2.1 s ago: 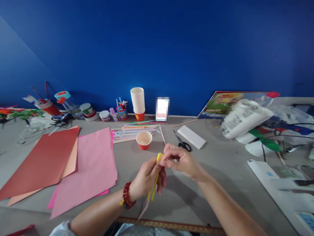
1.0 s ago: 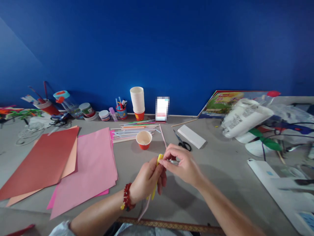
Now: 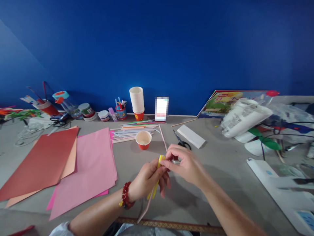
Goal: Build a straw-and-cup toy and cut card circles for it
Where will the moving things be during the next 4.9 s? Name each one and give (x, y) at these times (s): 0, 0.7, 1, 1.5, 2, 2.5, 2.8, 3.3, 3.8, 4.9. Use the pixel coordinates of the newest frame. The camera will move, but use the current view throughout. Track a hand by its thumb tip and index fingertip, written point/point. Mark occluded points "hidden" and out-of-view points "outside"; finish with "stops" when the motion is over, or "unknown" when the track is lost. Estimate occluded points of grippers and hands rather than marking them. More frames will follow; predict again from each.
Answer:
bundle of yellow and pink straws: (155, 186) (155, 184) (154, 183) (152, 179) (152, 177) (152, 177) (153, 180) (151, 181) stops
left hand: (166, 165)/(166, 171) (163, 165)/(166, 171) (164, 164)/(165, 170) (163, 162)/(164, 165) (160, 159)/(163, 164) (161, 159)/(164, 163) (163, 159)/(164, 166) (159, 157)/(161, 165) (160, 160)/(160, 167) (159, 157)/(162, 166)
right hand: (162, 160)/(169, 164) (163, 160)/(170, 162) (163, 159)/(164, 160) (161, 157)/(165, 157) (162, 157)/(163, 158) stops

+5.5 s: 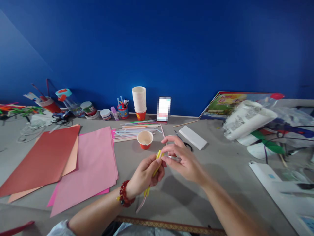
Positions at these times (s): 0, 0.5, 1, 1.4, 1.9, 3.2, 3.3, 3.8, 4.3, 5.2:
roll of clear tape: (174, 158) (175, 158) (175, 158) (176, 159) (176, 159) (168, 161) (168, 160) (165, 169) (171, 174) (172, 171)
left hand: (161, 157)/(164, 166) (164, 159)/(165, 166) (159, 156)/(159, 159) (159, 157)/(159, 160) (159, 155)/(160, 161) (157, 155)/(161, 153) (158, 156)/(162, 154) (158, 157)/(164, 156) (161, 161)/(168, 162) (161, 158)/(165, 164)
right hand: (165, 157)/(161, 155) (165, 160)/(160, 160) (166, 156)/(164, 154) (165, 156)/(166, 160) (164, 156)/(166, 159) (166, 161)/(160, 159) (165, 161)/(162, 158) (170, 155)/(168, 155) (163, 153)/(164, 157) (162, 153)/(165, 158)

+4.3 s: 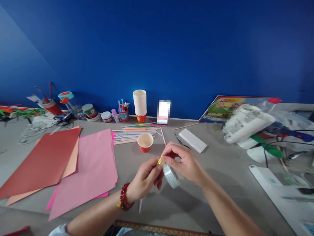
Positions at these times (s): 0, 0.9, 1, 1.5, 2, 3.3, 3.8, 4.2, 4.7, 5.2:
bundle of yellow and pink straws: (152, 180) (153, 181) (153, 182) (148, 175) (148, 173) (153, 176) (149, 173) (153, 177) (148, 175) (149, 173)
roll of clear tape: (171, 176) (172, 174) (171, 175) (166, 163) (162, 158) (166, 156) (166, 155) (165, 156) (162, 157) (162, 157)
left hand: (161, 164)/(168, 165) (161, 160)/(165, 167) (162, 161)/(165, 168) (155, 154)/(159, 159) (150, 150)/(154, 151) (155, 157)/(156, 156) (154, 154)/(151, 151) (158, 158)/(156, 155) (153, 154)/(156, 155) (155, 154)/(158, 152)
right hand: (163, 156)/(164, 160) (162, 156)/(165, 161) (162, 156)/(164, 162) (159, 166)/(167, 166) (156, 159)/(161, 161) (163, 159)/(166, 159) (162, 158)/(166, 159) (159, 160)/(165, 162) (155, 162)/(162, 161) (155, 161)/(163, 160)

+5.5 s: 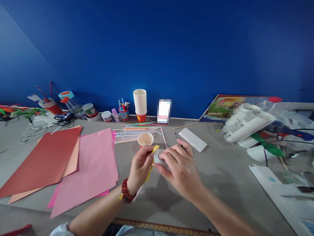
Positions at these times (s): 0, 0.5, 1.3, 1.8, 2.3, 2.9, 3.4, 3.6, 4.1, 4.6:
bundle of yellow and pink straws: (149, 172) (149, 171) (147, 173) (148, 175) (154, 176) (156, 181) (158, 180) (158, 178) (163, 178) (165, 181)
roll of clear tape: (160, 157) (163, 154) (161, 152) (163, 152) (163, 151) (167, 155) (165, 153) stops
black-handled scissors: (179, 138) (179, 138) (179, 138) (179, 138) (179, 138) (183, 147) (191, 149) (190, 177) (172, 187) (170, 184)
right hand: (155, 161)/(162, 162) (158, 157)/(165, 160) (159, 156)/(162, 157) (162, 153)/(164, 156) (162, 150)/(163, 153) (186, 150)/(188, 151) (192, 152)/(192, 155) (197, 188)/(186, 184) (172, 199)/(175, 195) (170, 195)/(173, 191)

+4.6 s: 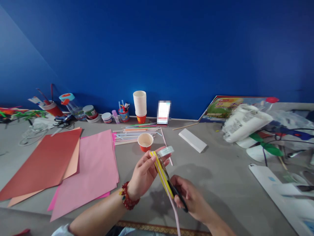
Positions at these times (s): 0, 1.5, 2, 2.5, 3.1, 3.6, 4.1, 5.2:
bundle of yellow and pink straws: (165, 182) (164, 186) (157, 182) (161, 184) (160, 179) (163, 179) (164, 171) (187, 140)
roll of clear tape: (166, 151) (168, 154) (177, 144) (175, 149) stops
black-handled scissors: (170, 184) (193, 165) stops
left hand: (155, 156)/(158, 156) (162, 159)/(162, 160) (159, 156)/(159, 157) (160, 159)/(156, 157) (159, 159)/(154, 159) (168, 169)/(163, 166) (168, 167)/(164, 167) (165, 165)/(163, 168)
right hand: (170, 196)/(174, 192) (186, 158)/(183, 153) (177, 146)/(175, 142) (173, 151)/(173, 147) (164, 161)/(160, 163) (164, 151)/(167, 157) (162, 156)/(163, 156) (196, 131)/(194, 131)

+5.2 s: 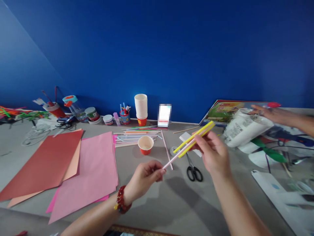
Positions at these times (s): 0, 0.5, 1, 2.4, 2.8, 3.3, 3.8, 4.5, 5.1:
bundle of yellow and pink straws: (187, 144) (205, 148) (180, 157) (185, 160) (185, 166) (177, 147) (153, 164) stops
black-handled scissors: (192, 168) (192, 168) (192, 168) (192, 168) (192, 168) (192, 168) (189, 166) (170, 168) (168, 172)
red paper cup: (145, 145) (153, 153) (160, 160) (160, 161) (159, 161) (140, 143) (142, 142) (143, 145) (141, 146)
left hand: (164, 169)/(163, 172) (153, 160)/(153, 142) (157, 170)/(158, 148) (159, 171)/(159, 151) (159, 172)/(158, 151) (140, 143)/(138, 136) (137, 140)/(144, 139) (137, 141)/(147, 141) (137, 146)/(145, 141)
right hand: (196, 135)/(194, 135) (204, 148)/(203, 144) (180, 159)/(177, 154) (169, 158)/(165, 160) (167, 160)/(165, 162) (171, 151)/(170, 155) (186, 163)/(192, 163) (175, 168)/(171, 161) (162, 168)/(158, 162)

